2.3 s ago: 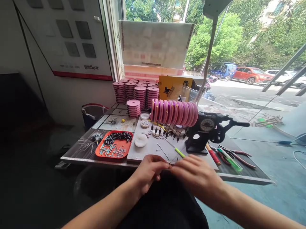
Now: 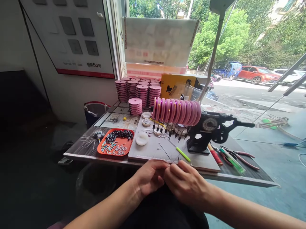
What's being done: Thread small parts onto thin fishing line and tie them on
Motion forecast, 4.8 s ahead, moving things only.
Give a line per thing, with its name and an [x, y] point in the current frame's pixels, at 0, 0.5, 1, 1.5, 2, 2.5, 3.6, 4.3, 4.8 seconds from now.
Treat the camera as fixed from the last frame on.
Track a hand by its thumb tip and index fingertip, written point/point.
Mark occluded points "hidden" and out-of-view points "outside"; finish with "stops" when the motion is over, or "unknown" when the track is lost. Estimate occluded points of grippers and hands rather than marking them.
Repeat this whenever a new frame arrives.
thin dark line with small parts: [171, 163] [162, 158] [173, 170] [174, 170] [175, 170] [179, 174] [186, 174] stops
left hand: [170, 167]/[169, 168] [162, 164]/[167, 168] [169, 169]/[169, 173] [162, 165]/[168, 169] [172, 171]/[171, 171] [175, 174]/[174, 172] [184, 178]/[183, 179] [186, 176]/[183, 179] [186, 177]/[184, 179]
right hand: [171, 178]/[167, 181] [154, 149]/[156, 153] [176, 181]/[171, 182] [153, 150]/[155, 154] [180, 184]/[173, 184] [182, 185]/[173, 183] [194, 167]/[194, 174] [196, 171]/[188, 166] [191, 170]/[186, 168]

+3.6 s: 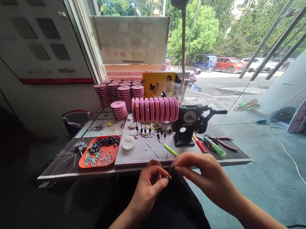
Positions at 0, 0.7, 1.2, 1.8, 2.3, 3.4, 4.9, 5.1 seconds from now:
left hand: [169, 179]/[169, 179] [171, 176]/[170, 179] [171, 177]/[169, 179] [169, 177]/[168, 177] [166, 180]/[168, 177] [164, 182]/[166, 176] stops
right hand: [175, 167]/[176, 173] [179, 170]/[171, 166] [174, 170]/[169, 169] [172, 170]/[173, 176] [176, 168]/[177, 175] [170, 169]/[171, 177] [169, 184]/[166, 187] [174, 175]/[174, 182]

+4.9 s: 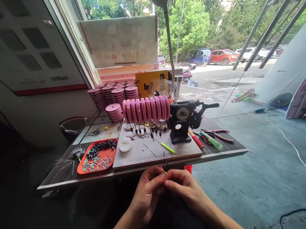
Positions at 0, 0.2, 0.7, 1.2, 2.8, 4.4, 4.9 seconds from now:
pink-handled pliers: [218, 134] [218, 134] [218, 134] [218, 134] [218, 134] [223, 143] [155, 187]
thin dark line with small parts: [164, 172] [166, 173] [167, 166] [158, 167] [144, 179] [134, 194] [133, 198]
long metal needle: [150, 149] [150, 149] [150, 149] [150, 149] [146, 181] [128, 203] [128, 204]
left hand: [166, 175]/[163, 172] [166, 175]/[163, 174] [168, 167]/[167, 172] [161, 167]/[157, 172] [143, 175]/[144, 176] [133, 224]/[139, 225] [136, 225]/[140, 227]
right hand: [164, 183]/[163, 186] [170, 173]/[171, 181] [178, 150]/[177, 159] [173, 157]/[173, 163] [158, 172]/[157, 174] [206, 156]/[204, 153] [163, 181]/[159, 185]

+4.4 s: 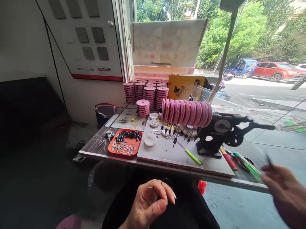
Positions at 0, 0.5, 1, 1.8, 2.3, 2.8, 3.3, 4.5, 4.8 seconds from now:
pink-handled pliers: [271, 166] [183, 183] [273, 164] [256, 162] stops
red thread spool: [229, 159] [229, 159] [229, 159] [197, 172] [174, 158] [188, 164] [231, 161] stops
green lighter: [251, 168] [251, 168] [251, 168] [251, 168] [251, 168] [251, 168] [242, 156] [219, 166] [205, 172]
thin dark line with small parts: [165, 181] [164, 184] [169, 178] [169, 185] [174, 179] [179, 173] [167, 172] [167, 176] [172, 183]
long metal needle: [154, 188] [154, 189] [164, 180] [169, 209] hidden hidden hidden [166, 180] [167, 182]
left hand: [165, 206]/[169, 210] [168, 208]/[169, 212] [171, 210]/[171, 208] [173, 209]/[177, 219] [178, 182]/[179, 183] [178, 176]/[176, 180] [169, 175]/[169, 173] [172, 175]/[168, 179] [174, 179]/[172, 185]
right hand: [241, 174]/[237, 170] [189, 181]/[184, 183] [263, 172]/[261, 169] [213, 180]/[198, 161] [170, 153]/[178, 165] [186, 151]/[188, 149] [244, 158]/[244, 158] [231, 138]/[233, 139] [191, 170]/[189, 167]

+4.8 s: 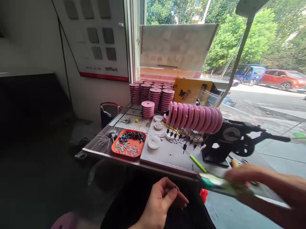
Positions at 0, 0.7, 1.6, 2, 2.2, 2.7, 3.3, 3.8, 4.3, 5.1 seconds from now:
green lighter: [218, 183] hidden [141, 129] stops
pink-handled scissors: hidden hidden [197, 218] [190, 201] [190, 199] [190, 198] [190, 198] [190, 199] [212, 190] [253, 174]
long metal needle: [172, 187] [174, 190] [170, 192] [171, 197] [171, 198] [171, 198] [171, 199] [171, 199] [171, 191] [174, 191]
left hand: [179, 186]/[176, 191] [178, 184]/[175, 187] [175, 187]/[172, 192] [173, 187]/[173, 191] [173, 188]/[174, 192] [173, 188]/[175, 190] [173, 189]/[175, 189] [173, 189]/[175, 190] [175, 186]/[174, 187] [177, 190]/[175, 188]
right hand: [202, 178]/[197, 175] [207, 161]/[198, 161] outside/[206, 228] [196, 212]/[201, 214] [198, 210]/[202, 212] [197, 207]/[202, 211] [198, 208]/[203, 213] [198, 209]/[202, 213] unknown

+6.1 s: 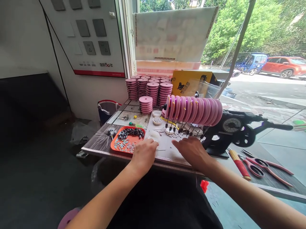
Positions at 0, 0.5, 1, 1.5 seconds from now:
long metal needle: [160, 159] [156, 150] [156, 150] hidden
left hand: [153, 147]/[158, 149] [161, 124]/[160, 122] [166, 125]/[165, 122] [167, 153]/[166, 150]
right hand: [181, 145]/[175, 144] [176, 157]/[173, 160] [177, 154]/[172, 153] [185, 159]/[178, 157]

